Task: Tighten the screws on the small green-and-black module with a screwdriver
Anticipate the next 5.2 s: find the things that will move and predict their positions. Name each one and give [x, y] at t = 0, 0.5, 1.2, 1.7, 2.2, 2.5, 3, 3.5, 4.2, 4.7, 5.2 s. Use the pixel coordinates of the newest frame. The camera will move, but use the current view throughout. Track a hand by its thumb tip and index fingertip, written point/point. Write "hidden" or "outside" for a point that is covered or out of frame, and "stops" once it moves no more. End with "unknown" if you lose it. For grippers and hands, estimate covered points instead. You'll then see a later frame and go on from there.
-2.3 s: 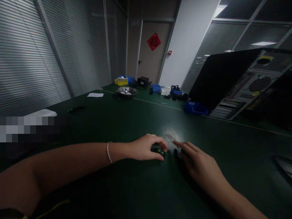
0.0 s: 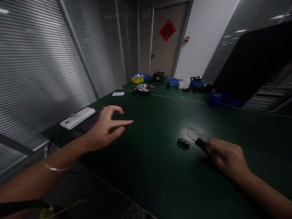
small green-and-black module: [184, 143] [182, 138] [185, 137] [186, 136] [187, 136] [187, 136] [184, 137] [187, 135] [187, 136] [188, 138] [189, 137]
left hand: [125, 127]/[134, 123] [185, 141]/[187, 139] [185, 138]/[190, 136] [188, 137]/[187, 133] [188, 132]/[192, 132] [189, 137]/[188, 127] [187, 138]/[188, 132] [189, 135]/[186, 131] [190, 138]/[187, 132] [192, 139]/[192, 136] [190, 135]/[191, 133]
right hand: [214, 150]/[214, 157] [203, 142]/[196, 138] [206, 147]/[196, 140] [205, 146]/[196, 139] [200, 147]/[190, 135] [199, 147]/[188, 136] [201, 147]/[190, 137] [205, 145]/[193, 135] [207, 148]/[194, 137] [205, 147]/[191, 136] [206, 148]/[192, 135]

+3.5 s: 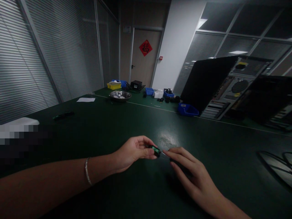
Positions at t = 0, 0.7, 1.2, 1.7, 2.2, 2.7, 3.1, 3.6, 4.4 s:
dark-handled screwdriver: [173, 161] [174, 163] [173, 165] [173, 165] [171, 164] [171, 167] [174, 164] stops
left hand: [157, 153]/[155, 147] [158, 157]/[156, 148] [159, 159]/[160, 154] [158, 153]/[159, 150] [157, 153]/[157, 147] [158, 158]/[159, 147] [157, 153]/[154, 145] [157, 153]/[158, 144] [159, 157]/[160, 149]
right hand: [173, 164]/[161, 152] [176, 167]/[162, 155] [173, 167]/[160, 154] [175, 167]/[161, 152] [170, 168]/[158, 153] [169, 171]/[156, 156] [174, 168]/[161, 153] [176, 169]/[163, 155] [173, 166]/[161, 152]

